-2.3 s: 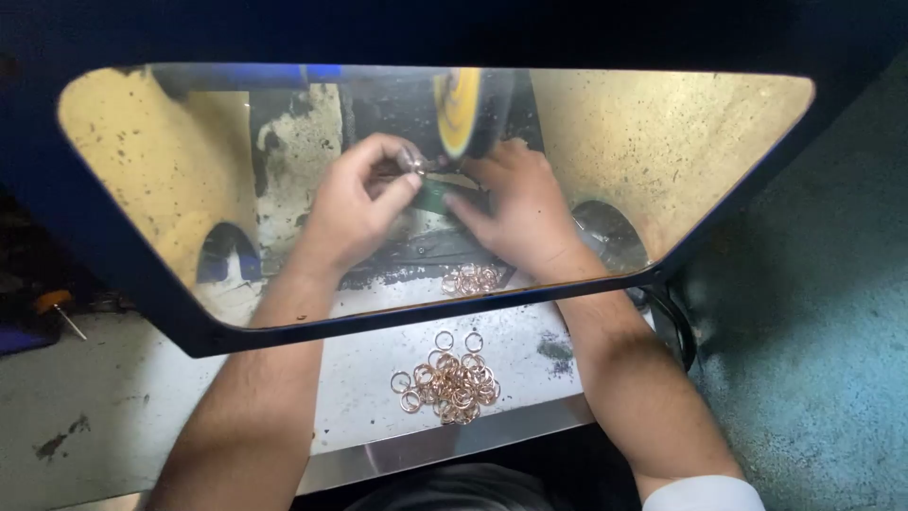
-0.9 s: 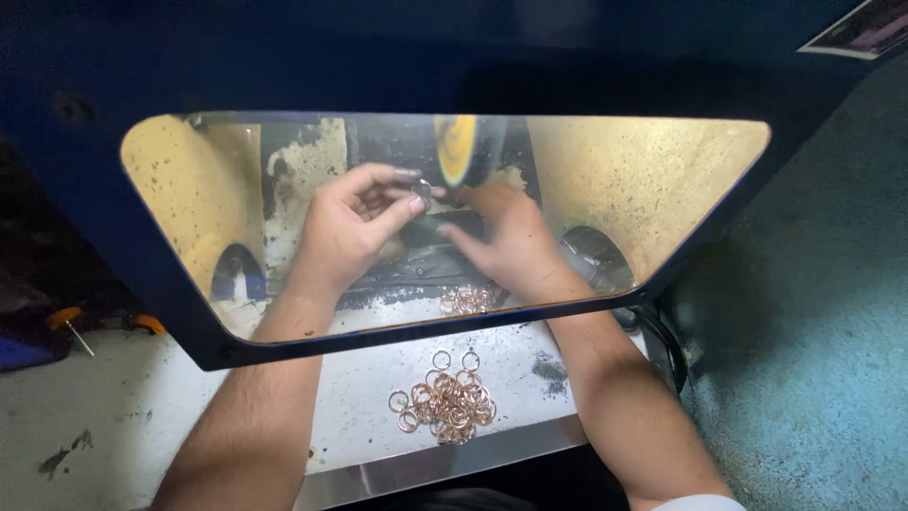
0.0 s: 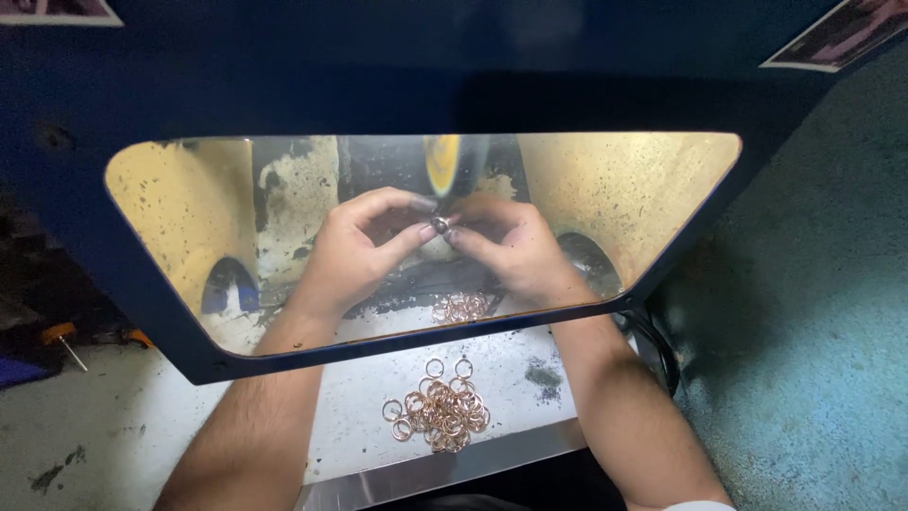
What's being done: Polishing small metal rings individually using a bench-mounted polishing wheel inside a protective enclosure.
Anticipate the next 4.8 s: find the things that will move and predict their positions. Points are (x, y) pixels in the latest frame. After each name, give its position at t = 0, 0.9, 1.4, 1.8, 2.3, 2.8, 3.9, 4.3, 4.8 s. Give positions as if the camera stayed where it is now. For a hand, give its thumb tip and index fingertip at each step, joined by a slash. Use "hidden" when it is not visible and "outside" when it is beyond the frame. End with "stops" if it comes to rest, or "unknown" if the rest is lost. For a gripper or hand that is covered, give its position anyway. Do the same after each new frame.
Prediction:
small metal ring: (441, 226) (441, 225) (443, 226) (444, 226) (447, 227) (447, 230) (443, 203) (437, 198) (444, 203)
left hand: (433, 228)/(435, 201) (435, 233)/(434, 218) (440, 232)/(441, 215) (446, 239)/(441, 217) (449, 239)/(444, 235) (445, 240)/(444, 229) (439, 202)/(442, 198) (433, 204)/(436, 198) (440, 203)/(445, 201)
right hand: (446, 230)/(442, 216) (448, 222)/(448, 210) (451, 224)/(455, 215) (449, 221)/(445, 214) (450, 223)/(451, 212) (455, 227)/(450, 212) (445, 200)/(437, 209) (440, 207)/(437, 205) (446, 208)/(445, 206)

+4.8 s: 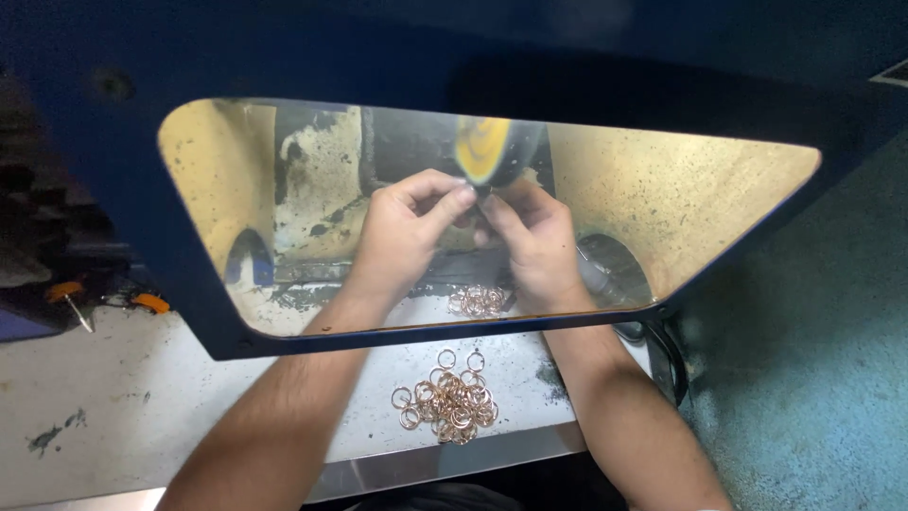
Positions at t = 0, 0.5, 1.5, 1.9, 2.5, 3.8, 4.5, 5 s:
small metal ring: (475, 192) (493, 223) (483, 221) (482, 209) (473, 191) (486, 226) (480, 195) (476, 190)
left hand: (472, 190)/(476, 189) (488, 228)/(489, 214) (476, 229)/(476, 209) (477, 215)/(477, 201) (469, 184)/(477, 186) (481, 231)/(479, 216) (477, 201)/(474, 194) (473, 189)/(470, 188)
right hand: (477, 197)/(476, 194) (489, 231)/(489, 225) (489, 220)/(491, 211) (477, 228)/(476, 210) (476, 200)/(473, 197) (496, 222)/(495, 214) (476, 196)/(467, 195) (475, 189)/(461, 196)

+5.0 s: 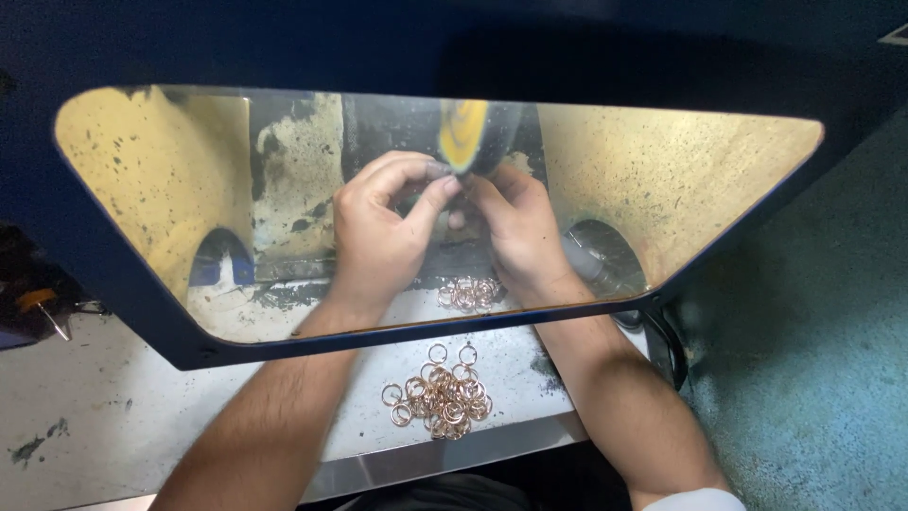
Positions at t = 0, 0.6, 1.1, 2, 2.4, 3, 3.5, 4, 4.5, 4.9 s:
small metal ring: (457, 176) (452, 172) (459, 178) (479, 215) (474, 213) (456, 177) (478, 208) (473, 212) (461, 202) (459, 191)
left hand: (452, 175)/(449, 174) (446, 173)/(441, 172) (454, 182)/(449, 176) (471, 217)/(470, 210) (464, 216)/(465, 209) (444, 169)/(448, 168) (467, 209)/(467, 204) (459, 211)/(463, 205) (447, 195)/(450, 186) (454, 199)/(453, 197)
right hand: (457, 175)/(443, 183) (450, 172)/(442, 180) (459, 183)/(457, 184) (481, 209)/(485, 205) (473, 213)/(477, 203) (459, 177)/(452, 171) (482, 206)/(486, 199) (470, 214)/(478, 209) (467, 212)/(470, 197) (456, 206)/(453, 191)

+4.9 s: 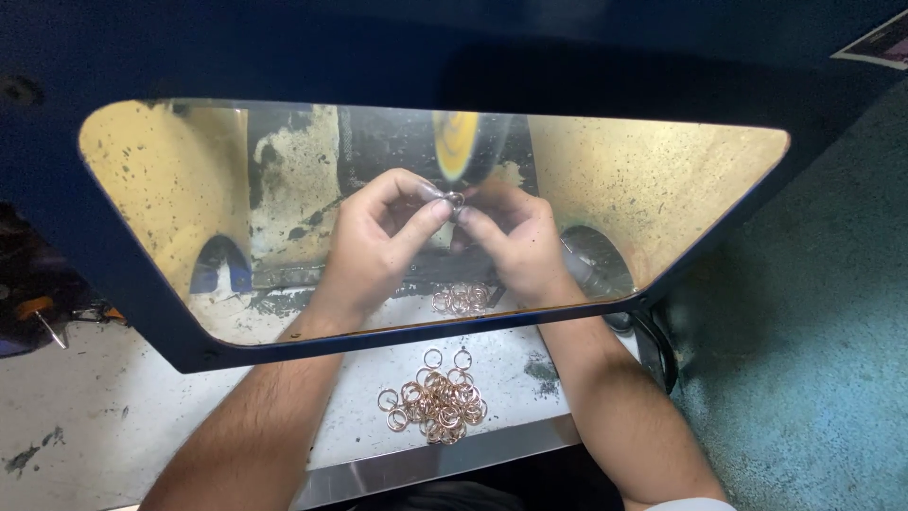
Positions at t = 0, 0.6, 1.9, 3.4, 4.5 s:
small metal ring: (455, 200) (454, 202) (444, 182) stops
left hand: (451, 207)/(450, 206) (452, 210)/(447, 203) (457, 190)/(451, 189) (460, 192)/(443, 193) (448, 187)/(450, 192)
right hand: (452, 214)/(449, 200) (452, 206)/(453, 204) (453, 193)/(446, 189) (460, 187)/(444, 193) (451, 185)/(444, 193)

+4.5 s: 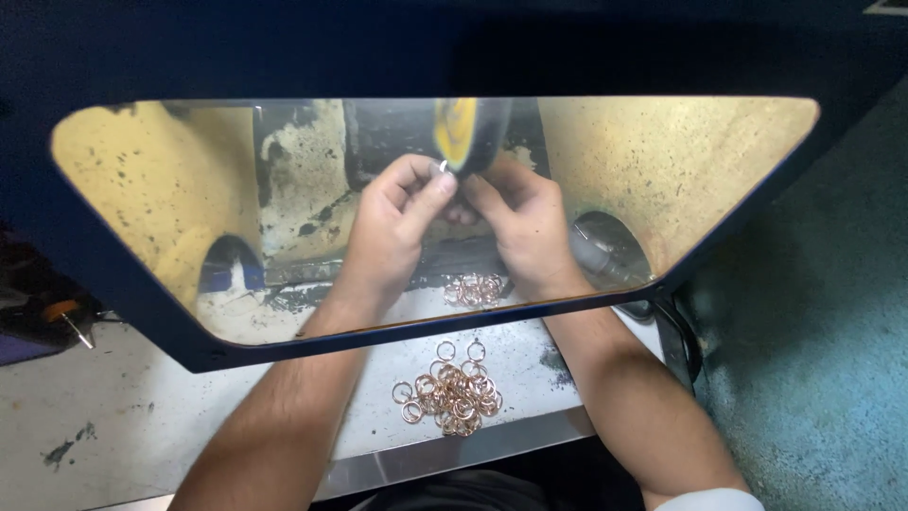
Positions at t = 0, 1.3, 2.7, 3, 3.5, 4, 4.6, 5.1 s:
small metal ring: (450, 170) (453, 170) (451, 171) (465, 191) (458, 174) (461, 180) (466, 190) (456, 170)
left hand: (455, 178)/(458, 182) (451, 175)/(459, 179) (458, 176)/(462, 179) (468, 202)/(459, 188) (458, 176)/(465, 177) (458, 182)/(460, 182) (460, 191)/(454, 188) (457, 176)/(465, 179)
right hand: (458, 175)/(452, 184) (459, 181)/(455, 179) (455, 180)/(452, 169) (478, 195)/(475, 184) (466, 179)/(456, 179) (466, 182)/(456, 172) (474, 190)/(470, 175) (458, 181)/(453, 183)

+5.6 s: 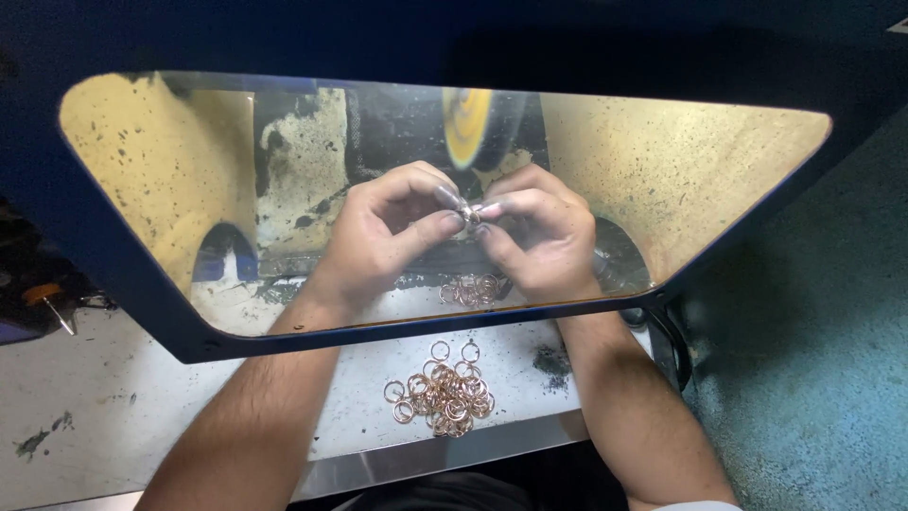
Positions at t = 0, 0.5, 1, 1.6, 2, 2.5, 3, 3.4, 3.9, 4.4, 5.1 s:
small metal ring: (470, 216) (467, 217) (470, 179) stops
left hand: (461, 213)/(461, 204) (459, 216)/(463, 204) (458, 189)/(463, 177) (461, 193)/(465, 194) stops
right hand: (475, 223)/(475, 213) (474, 225)/(475, 214) (467, 183)/(462, 174) (477, 187)/(478, 175) (476, 186)/(479, 175) (470, 185)/(473, 177) (478, 185)/(478, 176) (473, 189)/(476, 180) (467, 181)/(470, 172) stops

